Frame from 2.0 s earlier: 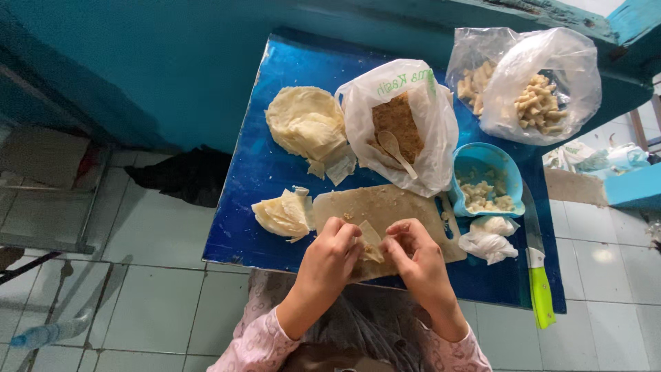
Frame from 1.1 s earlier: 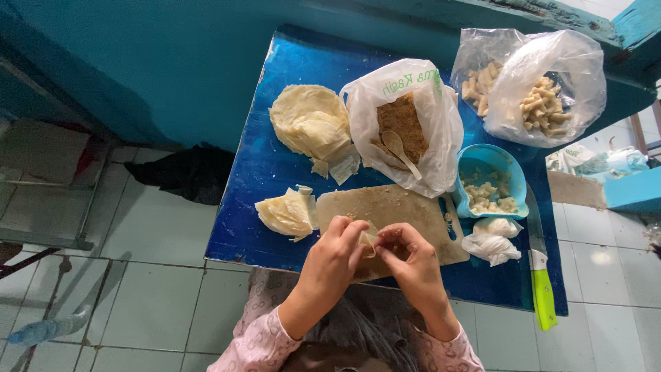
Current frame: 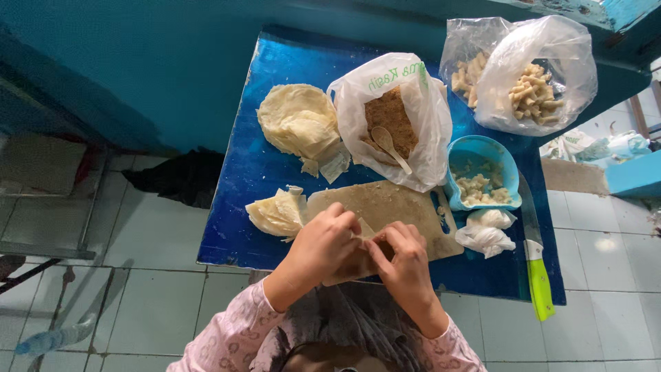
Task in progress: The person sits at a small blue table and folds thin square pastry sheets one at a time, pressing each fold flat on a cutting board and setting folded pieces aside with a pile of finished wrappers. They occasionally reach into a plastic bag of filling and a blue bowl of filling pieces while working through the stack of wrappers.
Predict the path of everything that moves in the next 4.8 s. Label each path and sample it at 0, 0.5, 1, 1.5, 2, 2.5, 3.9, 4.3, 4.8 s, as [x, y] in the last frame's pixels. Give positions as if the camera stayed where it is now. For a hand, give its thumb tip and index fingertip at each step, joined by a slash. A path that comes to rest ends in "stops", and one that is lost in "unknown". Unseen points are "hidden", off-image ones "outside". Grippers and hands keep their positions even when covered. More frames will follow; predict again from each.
small stack of cut pastry sheets: [277, 212] [277, 212] [277, 212] [277, 212] [277, 212] [277, 212] [277, 212] [268, 207] [292, 171]
left hand: [357, 240]/[353, 232] [347, 247]/[351, 238] [350, 243]/[354, 232] [355, 243]/[350, 240] [350, 259]/[358, 234] [349, 250]/[355, 222] [247, 215]/[244, 193] [234, 213]/[229, 194] [298, 176]/[306, 180]
right hand: [368, 244]/[374, 244] [370, 247]/[371, 240] [368, 247]/[366, 236] [370, 250]/[368, 239] [370, 247]/[367, 233] [369, 249]/[368, 228] [542, 105]/[538, 106] [277, 209]/[282, 196] [303, 176]/[307, 159]

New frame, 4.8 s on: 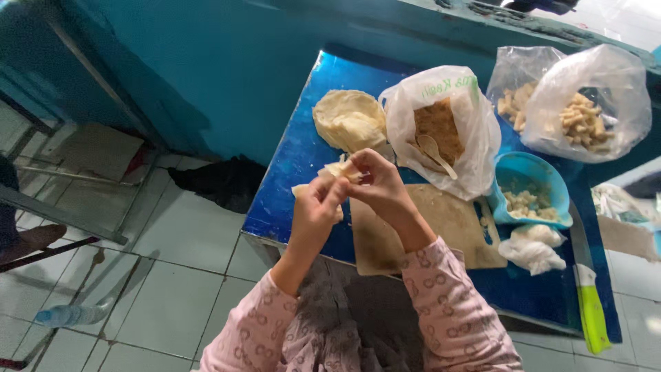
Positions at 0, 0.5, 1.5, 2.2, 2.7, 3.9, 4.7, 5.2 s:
small stack of cut pastry sheets: [339, 175] [334, 182] hidden [326, 180] [342, 215] [385, 231] [382, 227] [382, 224]
torn pastry sheet: hidden [360, 171] [360, 150] stops
thin pastry sheet: hidden hidden hidden hidden [388, 195] [403, 222] stops
left hand: [343, 182]/[348, 188] [318, 178]/[321, 168] [351, 209]/[346, 201] [313, 182]/[318, 162] [333, 201]/[348, 188] [393, 230]/[386, 216] [391, 228]/[385, 220] [389, 221]/[377, 208]
right hand: [347, 182]/[353, 166] [366, 184]/[352, 148] [411, 197]/[413, 193] [341, 187]/[340, 182] [408, 185]/[401, 182] [415, 221]/[414, 215] [413, 217]/[414, 211] [408, 216]/[416, 204]

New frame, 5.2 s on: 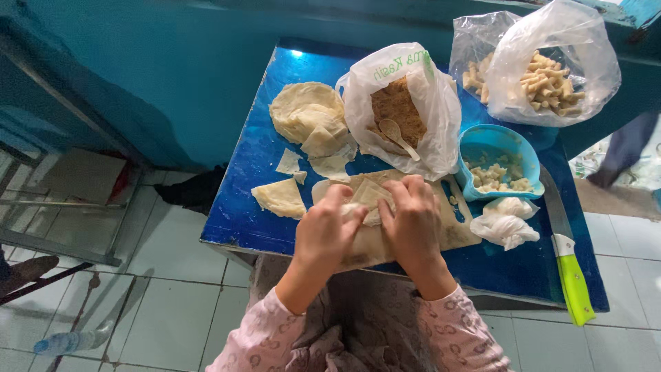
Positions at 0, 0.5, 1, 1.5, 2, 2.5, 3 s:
small stack of cut pastry sheets: [353, 212] [338, 225] [334, 250] [337, 253] [340, 254] [327, 262] [346, 287]
thin pale pastry sheet: hidden hidden [358, 214] [359, 231] [356, 228] [403, 221] [375, 271]
left hand: [361, 208]/[349, 196] [319, 204]/[350, 188] [321, 221]/[346, 218] [341, 238]/[349, 224] [352, 250]/[360, 239] [321, 241]/[345, 243] [365, 271]/[374, 263]
right hand: [380, 201]/[387, 187] [345, 232]/[348, 220] [370, 219]/[374, 212] [376, 231]/[377, 222] [373, 247]/[367, 244] [422, 237]/[416, 235] [405, 256]/[379, 251]

